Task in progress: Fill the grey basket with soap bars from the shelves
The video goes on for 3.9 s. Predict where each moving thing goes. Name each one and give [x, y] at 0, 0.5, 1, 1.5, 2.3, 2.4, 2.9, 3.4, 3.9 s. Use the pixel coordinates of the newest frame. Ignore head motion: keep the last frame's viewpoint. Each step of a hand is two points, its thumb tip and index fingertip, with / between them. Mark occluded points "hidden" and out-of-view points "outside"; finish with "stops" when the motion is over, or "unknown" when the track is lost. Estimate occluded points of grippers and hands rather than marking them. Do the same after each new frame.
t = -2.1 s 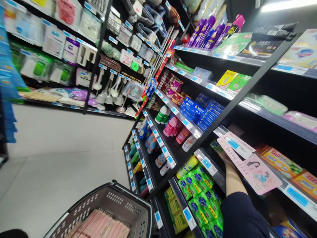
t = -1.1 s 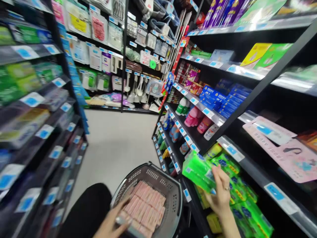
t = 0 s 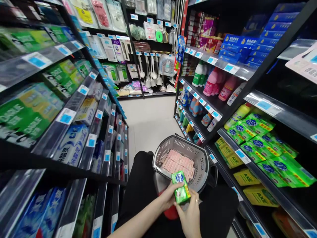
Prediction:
green soap bar pack: [181, 187] [186, 163] [194, 164] [193, 162] [197, 159] [199, 158] [199, 160] [192, 162] [194, 162]
left hand: [182, 182]/[180, 181] [190, 161]/[187, 162] [195, 161]/[193, 163] [195, 166]/[191, 162] [194, 162]/[196, 156] [196, 160]/[197, 154] [196, 160]/[196, 153] [194, 166]/[190, 162] [196, 166]/[192, 162]
right hand: [179, 201]/[186, 191] [212, 167]/[218, 171] [207, 172]/[212, 175] [207, 176]/[213, 175] stops

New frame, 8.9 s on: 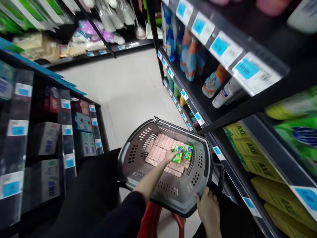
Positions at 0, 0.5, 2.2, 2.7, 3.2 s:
green soap bar pack: [178, 154] [182, 149] [182, 147] [180, 149] [180, 149]
left hand: [182, 150]/[177, 152] [185, 147]/[180, 145] [186, 153]/[177, 144] [186, 167]/[188, 161] unknown
right hand: [199, 193]/[204, 191] [200, 195]/[206, 193] [200, 196]/[204, 193] [199, 192]/[203, 188] [197, 186]/[199, 176]

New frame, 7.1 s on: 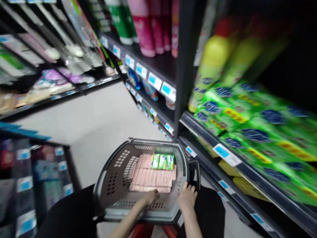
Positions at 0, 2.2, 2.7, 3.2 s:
green soap bar pack: hidden outside hidden [137, 197]
left hand: [168, 186]/[165, 185] [99, 237]/outside unknown

